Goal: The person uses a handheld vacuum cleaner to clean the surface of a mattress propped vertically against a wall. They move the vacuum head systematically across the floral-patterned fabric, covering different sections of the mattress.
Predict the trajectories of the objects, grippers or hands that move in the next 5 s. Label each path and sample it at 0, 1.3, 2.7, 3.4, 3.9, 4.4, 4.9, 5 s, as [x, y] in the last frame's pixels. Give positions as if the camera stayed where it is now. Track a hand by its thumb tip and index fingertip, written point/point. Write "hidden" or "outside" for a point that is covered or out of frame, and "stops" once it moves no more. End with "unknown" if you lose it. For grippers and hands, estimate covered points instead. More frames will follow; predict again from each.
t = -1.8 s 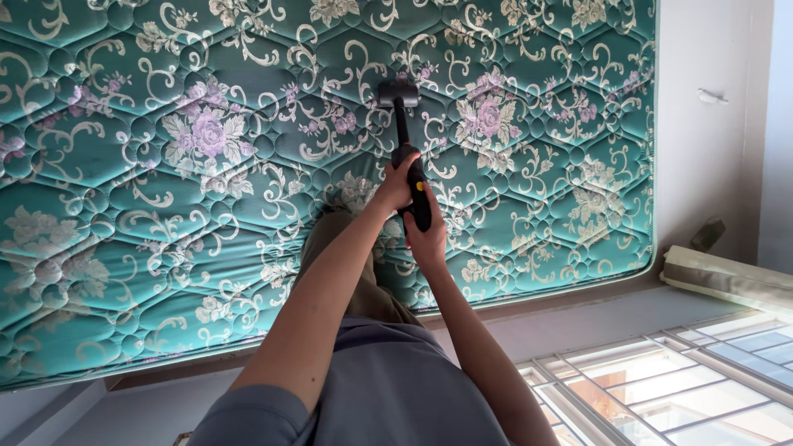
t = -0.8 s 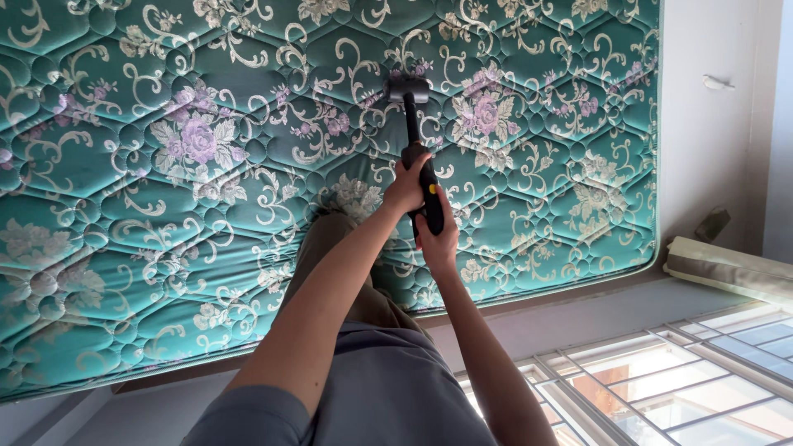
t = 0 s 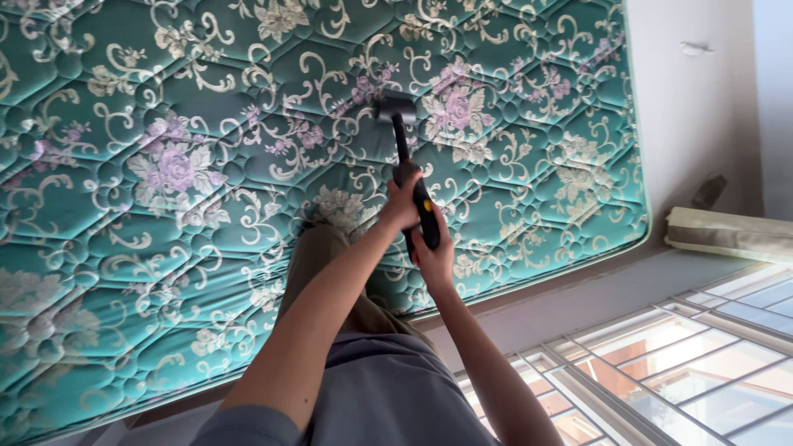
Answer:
black handheld vacuum cleaner: [410, 178] [429, 230] [452, 297] [456, 243] [460, 300] [480, 236] [461, 288] [453, 294]
left hand: [423, 205]/[420, 171] [436, 246]/[434, 215] [453, 323]/[461, 290] [453, 239]/[447, 220] [447, 322]/[459, 293] [467, 237]/[468, 220] [448, 305]/[467, 278] [441, 317]/[456, 286]
right hand: [415, 235]/[431, 203] [431, 291]/[449, 261] [448, 362]/[465, 335] [451, 298]/[479, 275] [448, 357]/[476, 337] [473, 291]/[502, 274] [446, 346]/[474, 322] [438, 359]/[464, 333]

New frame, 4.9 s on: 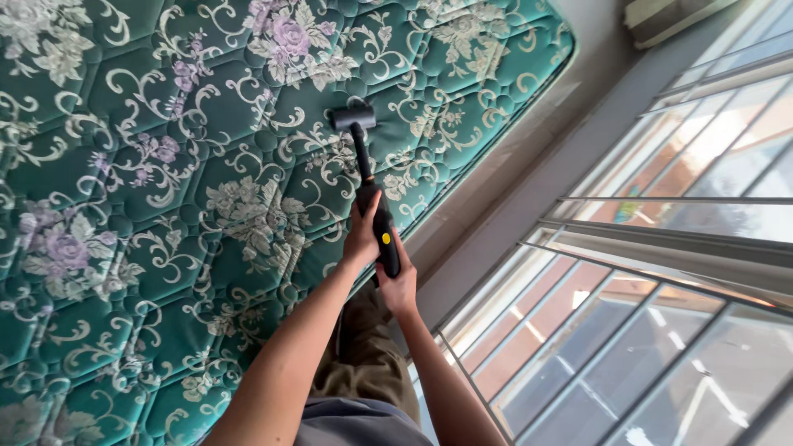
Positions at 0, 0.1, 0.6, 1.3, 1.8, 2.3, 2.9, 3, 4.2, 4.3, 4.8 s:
black handheld vacuum cleaner: [372, 203] [367, 213] [333, 278] [300, 274] [272, 265] [260, 265] [235, 249] [217, 242] [214, 264] [225, 289] [218, 277]
left hand: [382, 229]/[379, 191] [380, 243]/[373, 205] [359, 304]/[342, 264] [330, 303]/[314, 259] [305, 291]/[288, 246] [296, 290]/[276, 247] [276, 274]/[251, 232] [260, 262]/[236, 221] [261, 280]/[238, 246] [272, 303]/[240, 267] [269, 288]/[239, 253]
right hand: [380, 267]/[394, 227] [376, 283]/[388, 243] [341, 355]/[354, 305] [314, 355]/[324, 300] [283, 339]/[293, 287] [273, 340]/[281, 286] [254, 323]/[253, 270] [229, 314]/[231, 263] [229, 337]/[228, 284] [249, 358]/[245, 307] [234, 350]/[231, 298]

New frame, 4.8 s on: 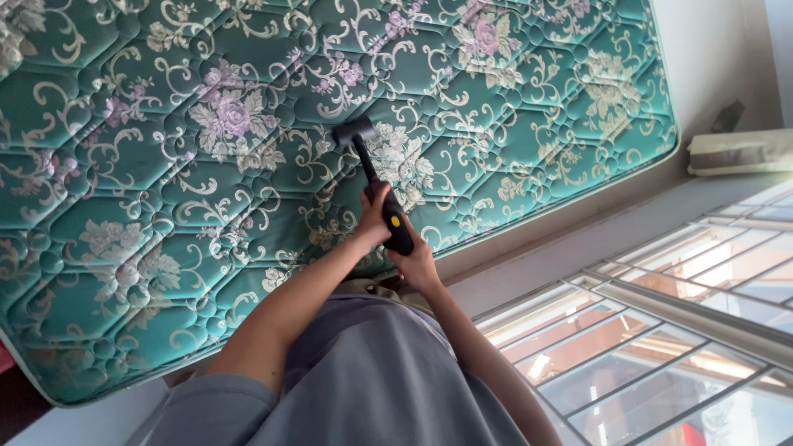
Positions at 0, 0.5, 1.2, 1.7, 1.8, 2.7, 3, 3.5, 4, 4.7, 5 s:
black handheld vacuum cleaner: [379, 193] [420, 229] [452, 201] [458, 258] [459, 252] [474, 252] [480, 232] [505, 196] [522, 185] [551, 154] [551, 145]
left hand: [393, 222]/[387, 183] [438, 261]/[426, 223] [449, 227]/[459, 193] [455, 290]/[466, 255] [459, 281]/[469, 247] [466, 285]/[483, 252] [469, 263]/[487, 232] [489, 222]/[511, 193] [511, 211]/[529, 178] [557, 183]/[558, 140] [558, 175]/[559, 131]
right hand: [391, 254]/[402, 213] [427, 295]/[446, 254] [444, 256]/[469, 226] [446, 315]/[479, 287] [447, 311]/[474, 282] [450, 304]/[480, 289] [458, 276]/[486, 265] [495, 236]/[519, 224] [519, 231]/[538, 214] [561, 198]/[570, 179] [563, 190]/[577, 162]

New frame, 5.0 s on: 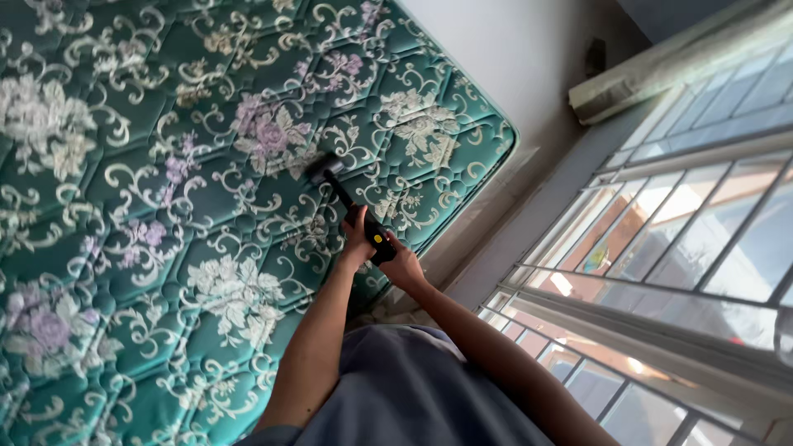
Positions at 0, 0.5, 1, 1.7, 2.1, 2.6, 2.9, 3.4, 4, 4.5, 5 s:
black handheld vacuum cleaner: [359, 217] [409, 246] [376, 206] [398, 220] [375, 183] [404, 213] [376, 164] [414, 213] [405, 169] [417, 239] [431, 184]
left hand: [390, 235]/[368, 196] [438, 271]/[411, 236] [399, 231]/[379, 195] [420, 247]/[403, 207] [390, 216]/[378, 175] [427, 242]/[411, 203] [397, 194]/[381, 155] [435, 240]/[420, 203] [422, 201]/[416, 162] [430, 276]/[425, 232] [430, 214]/[437, 175]
right hand: [382, 261]/[389, 225] [444, 298]/[443, 260] [399, 256]/[409, 220] [423, 271]/[428, 233] [395, 232]/[405, 196] [428, 267]/[435, 231] [396, 210]/[405, 176] [432, 271]/[442, 235] [413, 209]/[440, 191] [419, 276]/[428, 261] [428, 216]/[444, 197]

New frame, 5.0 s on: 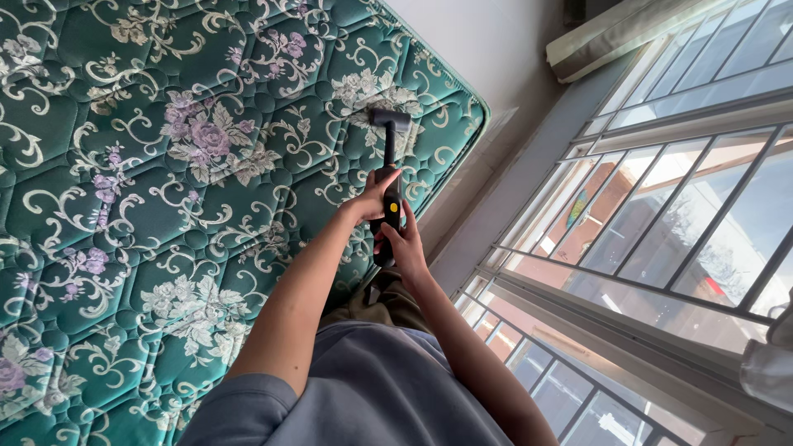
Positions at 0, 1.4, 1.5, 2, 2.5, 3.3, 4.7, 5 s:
black handheld vacuum cleaner: [389, 186] [393, 236] [393, 234] [411, 171] [405, 205] [421, 220] [469, 153] [460, 206]
left hand: [393, 215]/[398, 171] [397, 248]/[381, 224] [395, 251]/[376, 226] [417, 186]/[408, 169] [418, 227]/[417, 217] [435, 246]/[439, 237] [467, 177]/[474, 175] [462, 232]/[463, 234]
right hand: [385, 228]/[404, 202] [383, 289]/[403, 248] [383, 284]/[404, 245] [400, 220]/[426, 184] [401, 258]/[421, 222] [420, 272]/[438, 245] [463, 193]/[483, 170] [448, 255]/[472, 231]

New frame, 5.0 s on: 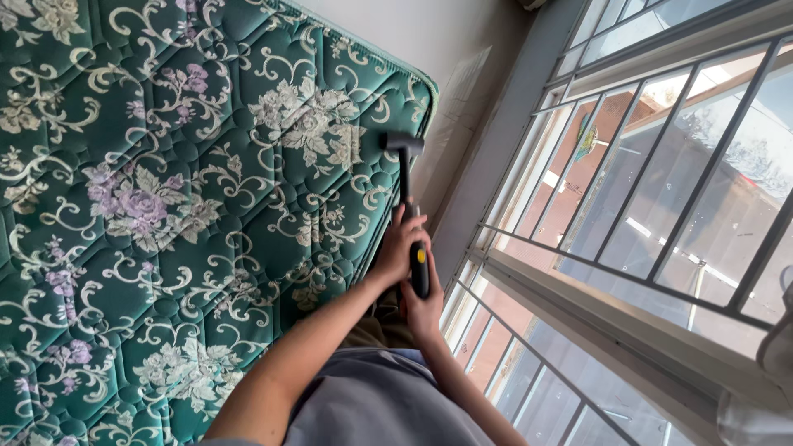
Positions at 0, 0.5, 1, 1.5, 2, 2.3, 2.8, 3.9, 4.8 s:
black handheld vacuum cleaner: [411, 221] [419, 140] [403, 192] [362, 245] [281, 285] [286, 270] [311, 238] [248, 309] [335, 268]
left hand: [423, 245]/[423, 248] [425, 171]/[432, 165] [412, 214]/[417, 214] [378, 259]/[383, 257] [319, 291]/[315, 281] [324, 267]/[324, 262] [350, 233]/[343, 220] [281, 280]/[263, 273] [341, 233]/[327, 234]
right hand: [405, 283]/[427, 248] [409, 193]/[432, 160] [398, 256]/[416, 215] [364, 315]/[379, 266] [324, 344]/[309, 293] [336, 318]/[315, 273] [377, 258]/[338, 227] [308, 304]/[261, 294] [377, 226]/[337, 241]

